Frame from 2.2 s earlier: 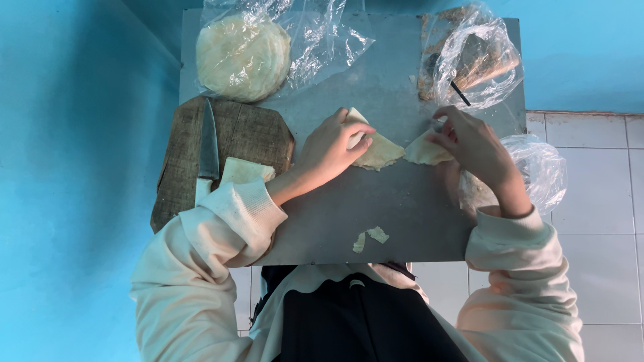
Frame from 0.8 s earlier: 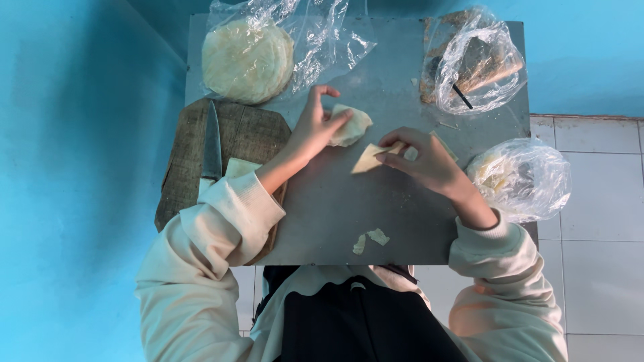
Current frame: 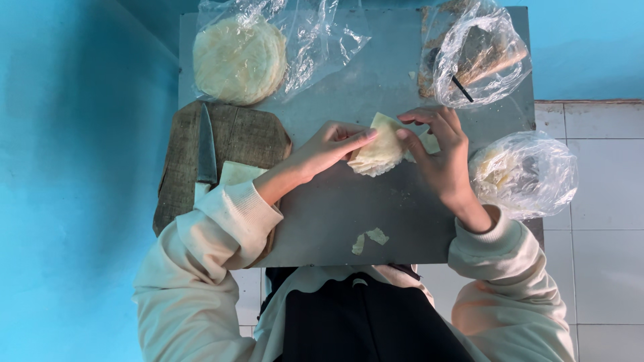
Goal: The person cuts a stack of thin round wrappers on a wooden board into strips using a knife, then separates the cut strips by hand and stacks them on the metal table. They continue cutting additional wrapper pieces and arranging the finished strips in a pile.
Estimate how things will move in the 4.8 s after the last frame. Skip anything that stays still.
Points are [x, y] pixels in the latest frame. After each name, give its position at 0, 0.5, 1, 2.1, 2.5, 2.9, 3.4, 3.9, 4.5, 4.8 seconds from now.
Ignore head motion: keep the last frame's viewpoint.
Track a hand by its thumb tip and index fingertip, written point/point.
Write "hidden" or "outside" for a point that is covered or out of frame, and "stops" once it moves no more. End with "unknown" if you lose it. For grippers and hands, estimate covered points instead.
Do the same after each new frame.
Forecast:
thin wedge-shaped wrapper piece: hidden hidden hidden [381, 131] [404, 122] [446, 125] [471, 137] [431, 162] stops
left hand: [372, 133]/[370, 155] [377, 141]/[374, 156] [373, 135]/[381, 145] [374, 143]/[381, 146] [379, 146]/[371, 162] [372, 144]/[369, 158] [368, 139]/[373, 147] [368, 136]/[374, 144] [372, 136]/[373, 147] [371, 137]/[372, 149]
right hand: [399, 134]/[406, 115] [394, 140]/[397, 117] [380, 164]/[385, 151] [384, 150]/[393, 134] [415, 121]/[412, 118] [465, 116]/[451, 114] [467, 151]/[465, 140] [458, 155]/[459, 144] [435, 150]/[443, 144] [434, 151]/[440, 140]

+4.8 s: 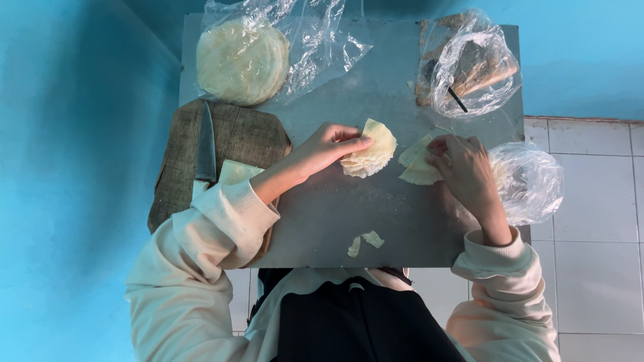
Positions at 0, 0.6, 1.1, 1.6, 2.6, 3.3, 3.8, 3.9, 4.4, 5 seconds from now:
stack of wedge-shaped wrapper pieces: [369, 149] [368, 149] [369, 148] [369, 148] [368, 148] [370, 149] [370, 150] [372, 150] [372, 155] [374, 161]
thin wedge-shaped wrapper piece: [421, 169] [421, 169] [421, 171] [418, 161] [420, 156] [419, 162] stops
left hand: [368, 142]/[369, 154] [367, 141]/[369, 152] [367, 140]/[370, 150] [367, 141]/[371, 150] [367, 139]/[370, 148] [368, 142]/[370, 151] [368, 142]/[370, 152] [371, 144]/[370, 154] [373, 147]/[376, 152] [367, 168]/[382, 157]
right hand: [429, 158]/[435, 148] [429, 156]/[430, 150] [430, 163]/[428, 153] [426, 151]/[429, 143] [429, 147]/[436, 140] [429, 149]/[442, 140] [432, 148]/[444, 128] [426, 148]/[434, 127] [391, 156]/[397, 128] [384, 165]/[390, 141]

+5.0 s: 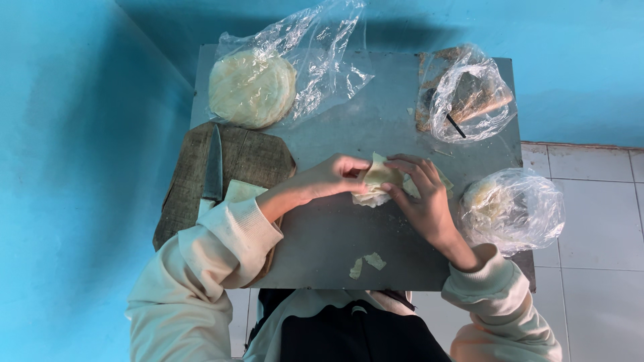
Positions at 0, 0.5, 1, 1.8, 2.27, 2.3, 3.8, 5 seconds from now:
thin wedge-shaped wrapper piece: hidden hidden hidden hidden [396, 175] [397, 174] [446, 170] [412, 206]
left hand: [368, 189]/[383, 179] [366, 189]/[382, 185] [367, 189]/[380, 190] [373, 189]/[378, 194] [374, 192]/[358, 193] [374, 192]/[357, 192] [374, 185]/[374, 190] [372, 186]/[376, 189]
right hand: [386, 187]/[391, 163] [391, 183]/[394, 164] [390, 183]/[394, 165] [386, 188]/[392, 178] [408, 171]/[410, 166] [410, 170]/[411, 165] [478, 174]/[478, 167] [439, 203]/[440, 193]

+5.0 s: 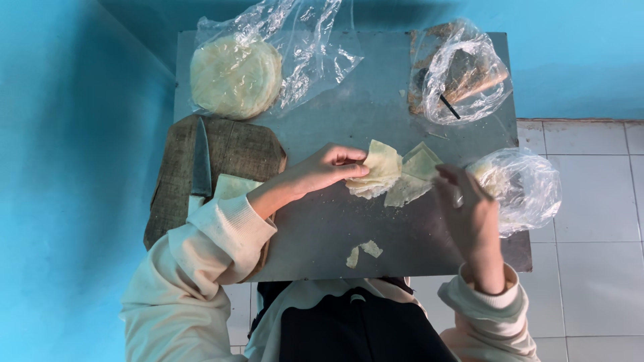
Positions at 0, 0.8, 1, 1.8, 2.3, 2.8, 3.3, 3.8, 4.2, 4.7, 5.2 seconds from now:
thin wedge-shaped wrapper piece: [408, 189] [402, 191] [402, 195] [416, 173] [414, 172] [413, 171] [424, 174] stops
small clear plastic bag of pale food: [513, 190] [513, 190] [513, 190] [513, 190] [513, 190] [513, 190] [513, 190] [497, 153] [500, 161] stops
right hand: [434, 185]/[436, 174] [407, 185]/[410, 177] [416, 192]/[420, 185] [427, 168]/[436, 163] [426, 168]/[435, 163] [426, 168]/[435, 163] [473, 220]/[553, 173] [475, 187]/[525, 136] [412, 180]/[418, 149] [398, 169]/[401, 159] [392, 179]/[398, 167]

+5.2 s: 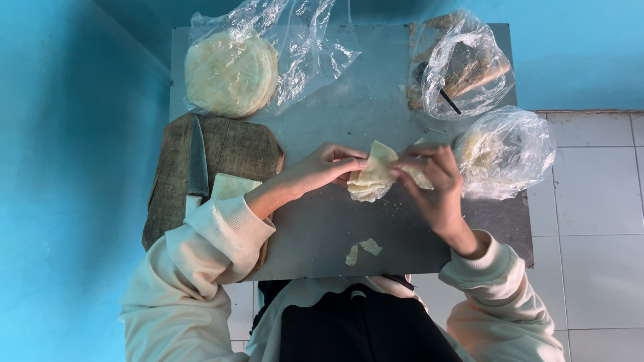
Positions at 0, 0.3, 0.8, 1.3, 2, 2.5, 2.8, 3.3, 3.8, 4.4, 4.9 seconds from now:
thin wedge-shaped wrapper piece: hidden hidden hidden [380, 168] [381, 163] [402, 157] [455, 140] [435, 166] [416, 192] [414, 192] [417, 183]
left hand: [362, 164]/[373, 161] [361, 183]/[381, 160] [365, 189]/[384, 162] [370, 182]/[382, 170] [365, 166]/[372, 165] [366, 176]/[371, 178] [363, 166]/[366, 166] [363, 160]/[367, 160] stops
right hand: [393, 173]/[399, 160] [376, 188]/[380, 174] [380, 183]/[385, 173] [388, 170]/[393, 165] [383, 175]/[383, 162] [417, 149]/[412, 143] [467, 139]/[453, 140] [429, 183]/[436, 166] [435, 186]/[439, 178] [428, 181]/[431, 174] [433, 174]/[432, 165]

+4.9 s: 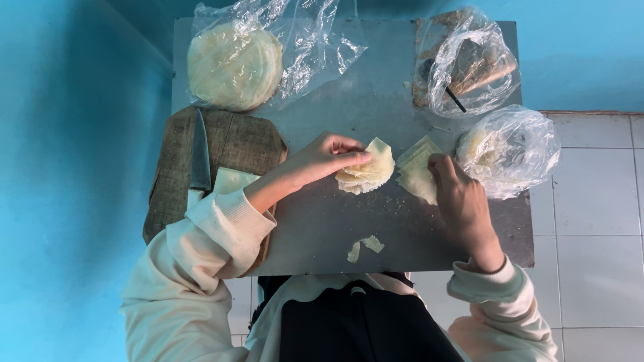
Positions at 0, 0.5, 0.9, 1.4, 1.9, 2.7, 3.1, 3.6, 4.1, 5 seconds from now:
right hand: [435, 172]/[434, 163] [435, 166]/[430, 159] [432, 161]/[434, 156] [432, 158]/[438, 150] [441, 176]/[444, 160] [425, 174]/[416, 162] [428, 174]/[421, 166] [454, 155]/[447, 145] [424, 185]/[429, 174] [418, 193]/[420, 185]

